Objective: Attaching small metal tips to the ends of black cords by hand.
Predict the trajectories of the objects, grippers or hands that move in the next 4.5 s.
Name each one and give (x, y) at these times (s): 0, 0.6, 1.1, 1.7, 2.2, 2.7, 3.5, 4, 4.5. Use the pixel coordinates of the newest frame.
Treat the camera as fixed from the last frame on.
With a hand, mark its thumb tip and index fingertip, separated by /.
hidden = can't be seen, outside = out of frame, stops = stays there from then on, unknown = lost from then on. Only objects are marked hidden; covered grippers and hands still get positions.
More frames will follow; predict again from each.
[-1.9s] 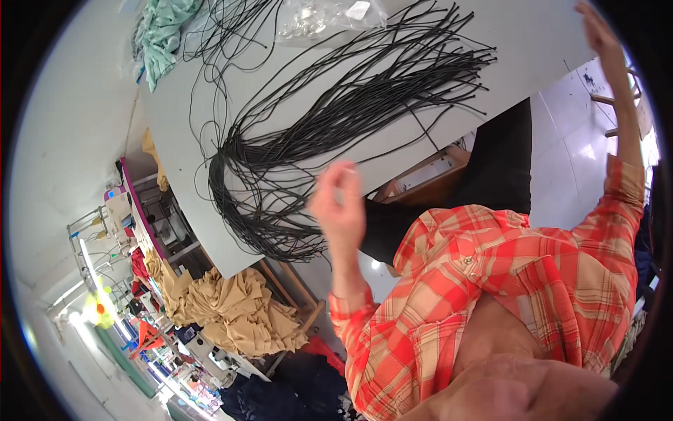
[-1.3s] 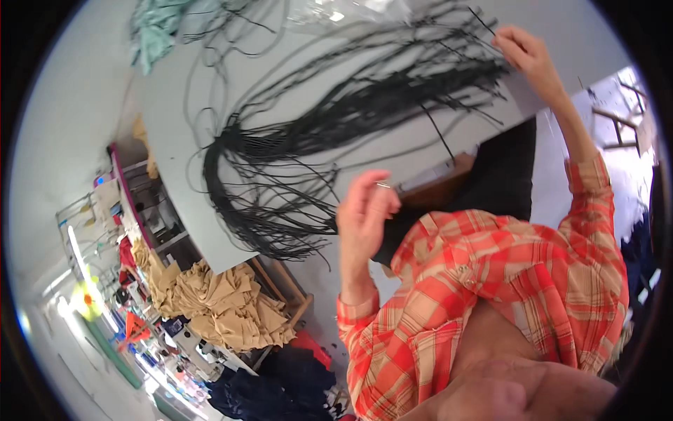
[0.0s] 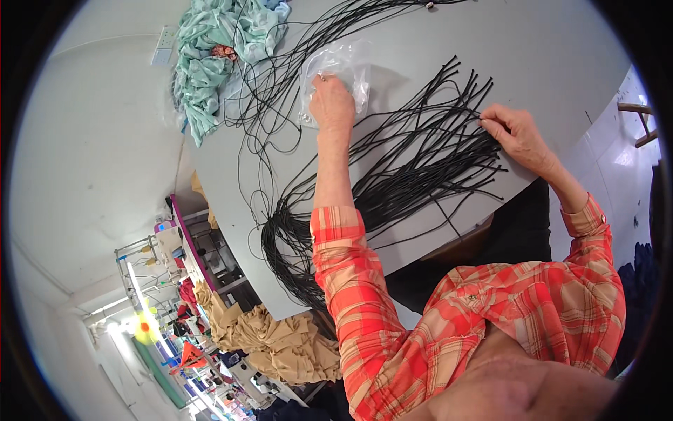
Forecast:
small metal cord tip: hidden hidden (329, 105) (382, 195) (376, 206) (365, 232) (357, 257) stops
single black cord: (478, 118) (474, 122) (484, 116) (394, 176) (386, 183) (362, 203) (341, 252) (358, 257) (368, 260)
left hand: (340, 90)/(332, 83) (338, 78)/(335, 84) (323, 109)/(334, 103) (370, 198)/(381, 183) (362, 209)/(379, 190) (347, 237)/(365, 222) (339, 265)/(355, 244) (335, 267)/(352, 247) (348, 265)/(356, 244)
right hand: (486, 122)/(488, 122) (484, 125)/(484, 123) (490, 116)/(494, 118) (406, 179)/(404, 175) (396, 182)/(392, 181) (367, 206)/(364, 201) (353, 244)/(349, 238) (376, 253)/(364, 250) (394, 248)/(371, 252)

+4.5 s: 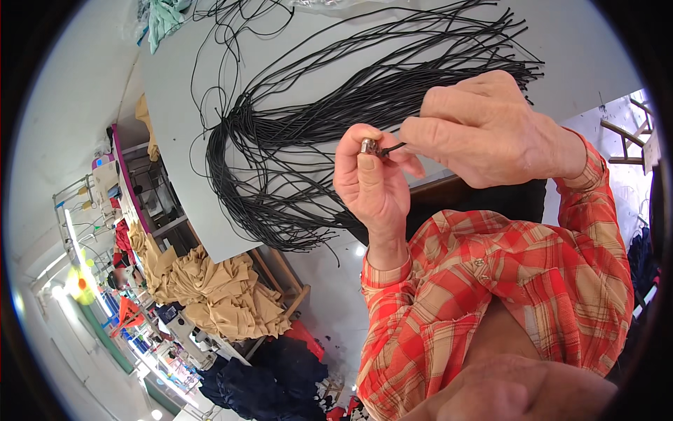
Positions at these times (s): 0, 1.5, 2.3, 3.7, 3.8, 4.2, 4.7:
small metal cord tip: (369, 146) (385, 164) (417, 155) (263, 233) (248, 256) hidden hidden
single black cord: (395, 147) (394, 153) (426, 144) (315, 155) (323, 156) (366, 158) (437, 165)
left hand: (357, 155)/(369, 130) (381, 174)/(380, 144) (425, 157)/(408, 139) (258, 241)/(265, 230) (244, 256)/(249, 246) (331, 214)/(316, 201) (493, 201)/(492, 184)
right hand: (432, 138)/(414, 128) (417, 148)/(412, 145) (425, 149)/(428, 142) (265, 237)/(258, 231) (242, 257)/(233, 252) (301, 296)/(294, 287) (345, 138)/(365, 153)

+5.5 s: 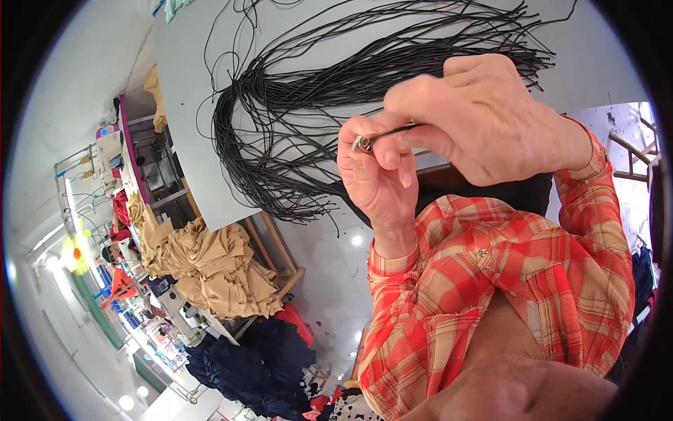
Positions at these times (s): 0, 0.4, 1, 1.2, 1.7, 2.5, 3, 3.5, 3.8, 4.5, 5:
small metal cord tip: (362, 144) (373, 140) (383, 145) (394, 142) (428, 142) (422, 124) (417, 144) (415, 149) (415, 146) (422, 143) (408, 135)
single black cord: (391, 132) (392, 135) (400, 137) (410, 138) (440, 130) (454, 154) (456, 160) (440, 135) (430, 121) (427, 138) (423, 117)
left hand: (339, 159)/(362, 129) (344, 154)/(373, 127) (371, 158)/(384, 128) (387, 155)/(390, 122) (437, 150)/(424, 123) (429, 125)/(409, 107) (426, 142)/(407, 122) (425, 149)/(407, 130) (422, 147)/(408, 128) (424, 144)/(412, 126) (421, 145)/(414, 129)
right hand: (407, 140)/(399, 122) (415, 134)/(412, 128) (424, 134)/(429, 133) (434, 133)/(440, 131) (452, 131)/(452, 126) (424, 116)/(431, 117) (418, 137)/(428, 142) (419, 141)/(428, 149) (446, 117)/(446, 117) (449, 138)/(444, 126) (431, 148)/(431, 131)

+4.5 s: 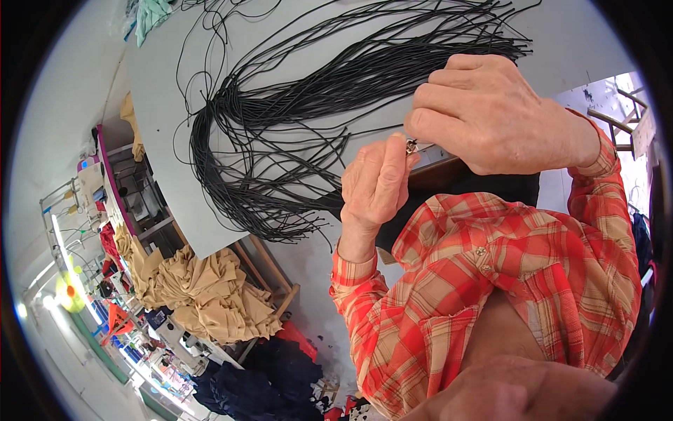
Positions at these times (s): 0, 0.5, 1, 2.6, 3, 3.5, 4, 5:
small metal cord tip: (410, 146) (395, 140) (378, 134) (392, 133) (394, 130) (398, 146) (401, 145) (387, 129)
single black cord: (416, 141) (411, 119) (404, 96) (434, 135) (435, 130) (447, 134) (454, 133) hidden
left hand: (411, 147)/(398, 130) (409, 149)/(400, 133) (358, 137)/(385, 127) (396, 141)/(369, 119) (399, 145)/(371, 119) (409, 165)/(376, 134) (409, 163)/(376, 133) (394, 131)/(368, 120)
right hand: (439, 139)/(433, 126) (421, 151)/(420, 134) (390, 119)/(395, 103) (404, 129)/(395, 118) (409, 127)/(401, 116) (419, 139)/(405, 130) (425, 133)/(408, 126) (422, 122)/(413, 124)

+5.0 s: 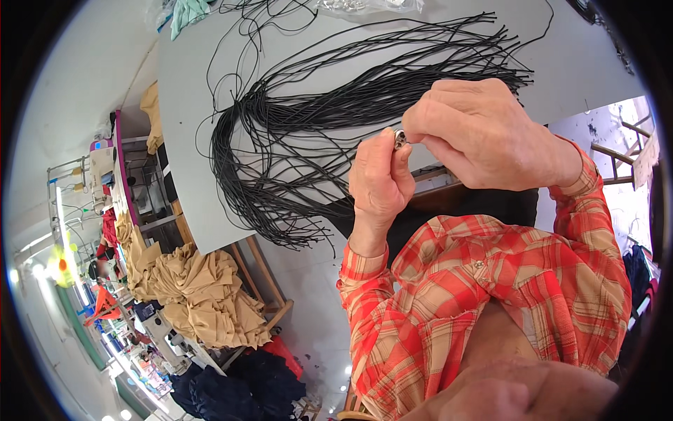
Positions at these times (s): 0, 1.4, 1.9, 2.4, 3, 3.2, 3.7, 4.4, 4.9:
small metal cord tip: (400, 139) (404, 142) (412, 151) (399, 149) (395, 144) (402, 144) (400, 146) stops
single black cord: hidden (456, 151) (429, 157) (423, 157) (414, 151) (420, 156) (423, 157) (411, 173) (418, 171)
left hand: (405, 142)/(385, 128) (410, 143)/(395, 130) (411, 153)/(400, 140) (403, 155)/(386, 140) (396, 155)/(382, 138) (404, 151)/(387, 133) (411, 152)/(392, 135) (409, 164)/(395, 133) (399, 163)/(398, 131)
right hand: (429, 132)/(422, 129) (409, 140)/(420, 145) (409, 133)/(404, 141) (412, 152)/(401, 147) (408, 141)/(406, 134) (417, 137)/(414, 130) (417, 132)/(420, 125) (427, 102)/(421, 104) (415, 107)/(406, 110)

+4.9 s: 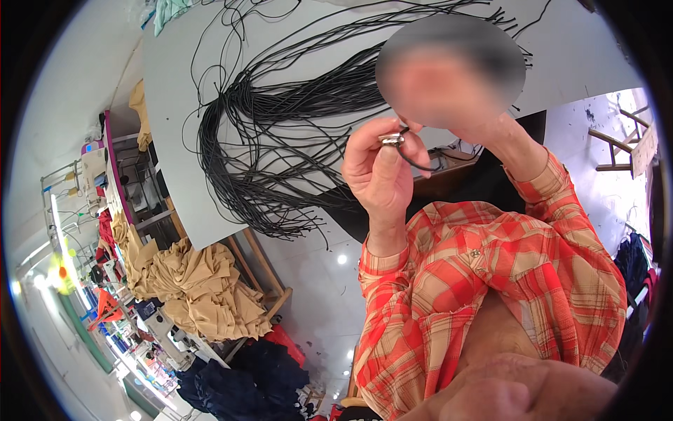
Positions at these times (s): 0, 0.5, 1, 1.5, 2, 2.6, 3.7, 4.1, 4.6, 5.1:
small metal cord tip: (391, 139) (378, 129) (385, 146) (377, 154) (393, 147) (400, 139) (392, 134) (420, 143) (454, 156) (400, 121)
single black cord: (410, 161) (398, 126) (403, 160) (418, 138) (408, 108) (400, 112) (388, 115) (427, 157) (414, 142) (386, 122)
left hand: (390, 152)/(388, 118) (384, 132)/(375, 112) (375, 155)/(386, 128) (371, 166)/(390, 150) (391, 151)/(398, 130) (409, 141)/(407, 129) (397, 137)/(386, 124) (418, 156)/(417, 143) (448, 160)/(458, 154) (393, 129)/(402, 112)
right hand: (406, 92)/(396, 95) (409, 129)/(398, 116) (417, 162)/(413, 150) (460, 175)/(460, 168) (430, 147)/(411, 129) (433, 141)/(416, 131) (409, 138)/(387, 132) (412, 148)/(410, 140) (364, 120)/(365, 114) (408, 91)/(397, 85)

